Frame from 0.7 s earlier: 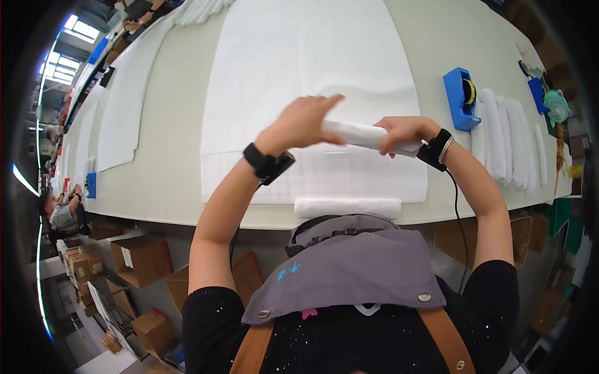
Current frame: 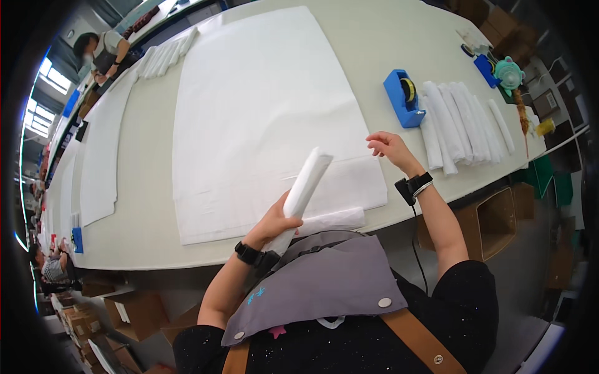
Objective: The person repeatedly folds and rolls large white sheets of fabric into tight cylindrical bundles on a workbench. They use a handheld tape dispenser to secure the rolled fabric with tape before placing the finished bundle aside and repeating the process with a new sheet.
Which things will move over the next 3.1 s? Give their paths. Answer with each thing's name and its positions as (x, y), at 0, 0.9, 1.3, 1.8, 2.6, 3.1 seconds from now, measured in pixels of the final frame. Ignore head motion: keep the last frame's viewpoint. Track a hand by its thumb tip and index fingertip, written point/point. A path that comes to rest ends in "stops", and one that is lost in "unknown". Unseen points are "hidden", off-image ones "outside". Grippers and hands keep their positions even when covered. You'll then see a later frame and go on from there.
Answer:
rolled white fabric bundle: (296, 203) (271, 202) (275, 197) (286, 180) (283, 175) (280, 183)
left hand: (302, 221)/(300, 192) (283, 221)/(272, 198) (287, 217)/(275, 190) (292, 201)/(281, 169) (288, 198)/(273, 170) (291, 203)/(285, 178)
right hand: (370, 144)/(366, 140) (417, 107)/(419, 109) (417, 118)/(425, 116) (427, 128)/(434, 127) (284, 181)/(292, 174) (290, 189)/(306, 181)

